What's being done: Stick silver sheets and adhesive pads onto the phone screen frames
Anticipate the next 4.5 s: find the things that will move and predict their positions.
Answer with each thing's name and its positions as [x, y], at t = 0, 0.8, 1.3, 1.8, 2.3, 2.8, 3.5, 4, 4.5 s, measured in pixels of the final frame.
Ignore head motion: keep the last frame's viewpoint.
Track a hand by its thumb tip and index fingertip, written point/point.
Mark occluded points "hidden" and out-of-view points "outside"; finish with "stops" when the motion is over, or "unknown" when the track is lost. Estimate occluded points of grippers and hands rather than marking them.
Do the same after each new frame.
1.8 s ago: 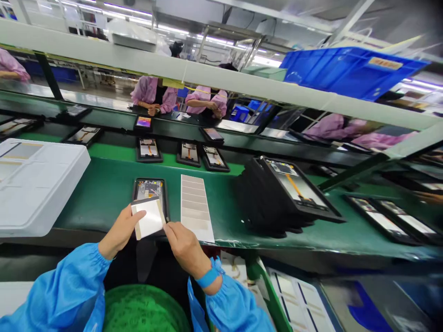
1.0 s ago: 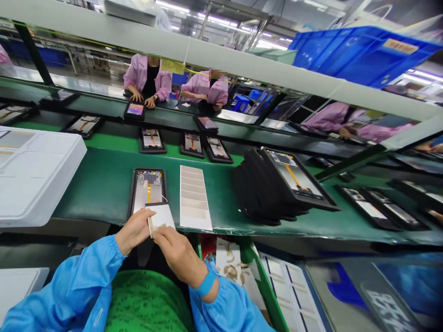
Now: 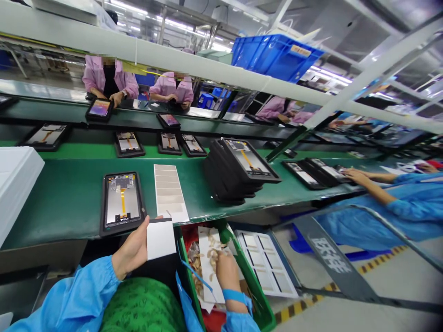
black screen frame with orange cable: [122, 201] [122, 201] [122, 201] [122, 201] [122, 201] [122, 201] [122, 201] [126, 199] [126, 143]
silver sheet with black edge: [161, 238] [109, 234] [100, 212] [123, 200] [126, 200] [125, 201] [124, 203] [126, 202] [127, 146]
left hand: [151, 217]/[166, 217] [94, 227]/[101, 219] [94, 203]/[95, 199] [119, 192]/[116, 190] [121, 192]/[118, 190] [121, 192]/[118, 191] [115, 193]/[115, 191] [119, 197]/[108, 185] [124, 139]/[114, 135]
right hand: [215, 250]/[213, 252] [122, 216]/[119, 209] [126, 189]/[127, 181] [139, 181]/[139, 179] [142, 189]/[140, 187] [140, 192]/[137, 190] [135, 205]/[130, 200] [139, 205]/[139, 189] [192, 154]/[192, 152]

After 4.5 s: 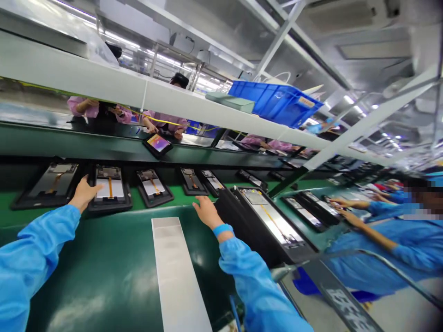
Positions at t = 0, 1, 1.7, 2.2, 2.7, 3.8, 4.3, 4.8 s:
black screen frame with orange cable: [109, 187] [123, 197] stops
black screen frame with orange cable: [192, 181] [134, 267] [87, 316] stops
silver sheet with black edge: [109, 189] [123, 200] stops
small gray adhesive pad: hidden hidden [170, 273] [170, 273] [184, 304] [86, 270] [93, 265] [97, 268]
left hand: [106, 183]/[93, 176] [115, 267]/[111, 242] outside/[174, 314] outside/[173, 312] outside/[173, 320] [85, 304]/[94, 280] [91, 303]/[93, 284] unknown
right hand: [195, 204]/[194, 199] [169, 324]/[169, 310] [192, 298]/[186, 292] [193, 300]/[185, 295] [188, 300]/[186, 299] [98, 263]/[97, 263] [98, 268]/[98, 266] outside

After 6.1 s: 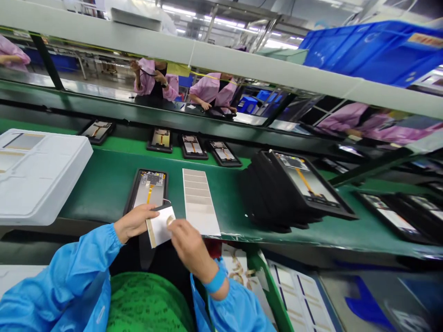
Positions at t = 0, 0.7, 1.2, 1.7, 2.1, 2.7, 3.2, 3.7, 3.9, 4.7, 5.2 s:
silver sheet with black edge: [161, 227] [171, 248] [185, 249] [148, 234] [125, 216] [130, 199] [143, 195] [149, 193] [148, 194] [148, 196] [149, 198]
left hand: [163, 215]/[166, 209] [173, 222]/[181, 224] [185, 232]/[188, 225] [137, 221]/[141, 213] [115, 208]/[114, 206] [126, 191]/[126, 186] [141, 187]/[142, 182] [145, 188]/[147, 182] [145, 188]/[148, 182] [143, 190]/[143, 185] [143, 190]/[138, 178]
right hand: [178, 230]/[168, 227] [184, 238]/[179, 240] [202, 268]/[206, 250] [157, 233]/[152, 222] [146, 206]/[145, 193] [154, 185]/[151, 178] [158, 180]/[158, 179] [167, 190]/[164, 189] [160, 198]/[156, 195] [159, 203]/[155, 197] [159, 204]/[159, 195]

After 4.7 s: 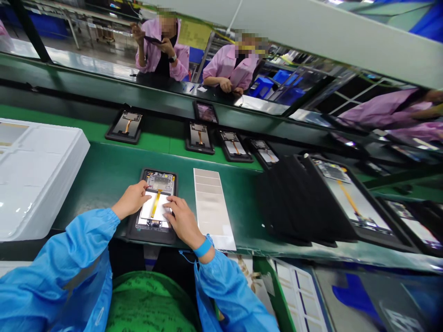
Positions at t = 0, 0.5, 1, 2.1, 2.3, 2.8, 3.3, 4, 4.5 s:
black screen frame with orange cable: [156, 206] [155, 207] [168, 170] [190, 137] stops
black screen frame with orange cable: [199, 137] [199, 137] [199, 137] [194, 182] [162, 210] [158, 209] stops
silver sheet with black edge: [154, 207] [155, 208] [167, 173] [189, 139] stops
small gray adhesive pad: hidden hidden hidden hidden [212, 207] [212, 207] [222, 231] [158, 189] [155, 188]
left hand: [149, 196]/[148, 191] [148, 196]/[141, 181] [161, 164]/[151, 151] [185, 179]/[178, 173] [154, 209]/[149, 197] [197, 239]/[207, 229] [200, 242]/[207, 230] [145, 209]/[153, 202] [153, 203]/[159, 195]
right hand: [167, 214]/[163, 207] [167, 214]/[167, 203] [222, 206]/[220, 192] [223, 207]/[218, 212] [241, 236]/[235, 236] [224, 232]/[220, 227] [234, 236]/[229, 237] [160, 189]/[160, 192] [159, 189]/[158, 190]

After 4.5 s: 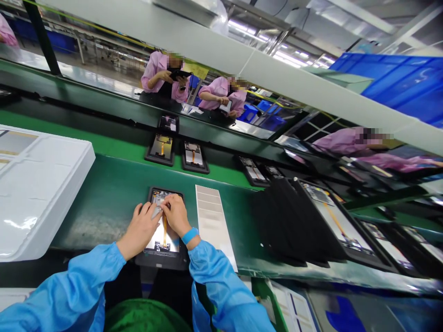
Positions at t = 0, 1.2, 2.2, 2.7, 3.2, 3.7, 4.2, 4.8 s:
silver sheet with black edge: hidden hidden [173, 260] [173, 268] [177, 280] [180, 271] [206, 313] [201, 293]
tan backing strip: hidden hidden [186, 250] [188, 260] [243, 257] [176, 285] [253, 281] hidden
right hand: [163, 205]/[163, 207] [188, 242]/[185, 236] [196, 271]/[191, 278] [196, 291]/[191, 291] [238, 259]/[234, 257] [179, 310]/[172, 308] [253, 300]/[248, 297] [199, 329]/[203, 293]

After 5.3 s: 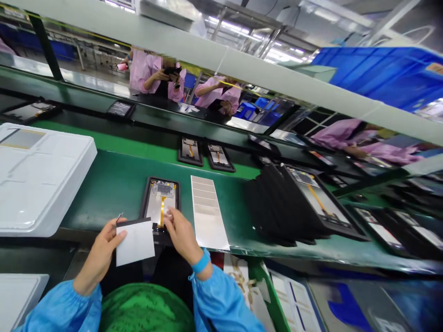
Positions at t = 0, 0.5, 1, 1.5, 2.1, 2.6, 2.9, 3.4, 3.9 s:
black screen frame with orange cable: [161, 206] [161, 206] [161, 206] [161, 206] [161, 206] [161, 206] [161, 206] [167, 199] [156, 142]
black screen frame with orange cable: [190, 150] [190, 150] [190, 150] [190, 150] [190, 150] [190, 150] [190, 150] [190, 150] [219, 150]
silver sheet with black edge: [135, 242] [146, 217] [162, 210] [163, 211] [162, 211] [162, 213] [162, 213] [167, 201] [155, 144]
left hand: [130, 231]/[126, 219] [146, 210]/[142, 200] [161, 205]/[155, 196] [160, 204]/[156, 194] [158, 204]/[155, 195] [156, 204]/[153, 199] [155, 203]/[148, 193] [156, 188]/[148, 176] [153, 135]/[147, 132]
right hand: [165, 221]/[164, 210] [168, 193]/[169, 188] [186, 205]/[184, 201] [181, 210]/[177, 206] [171, 220]/[168, 214] [171, 219]/[167, 216] [171, 220]/[167, 215] [185, 212]/[187, 197] [217, 170]/[214, 167]

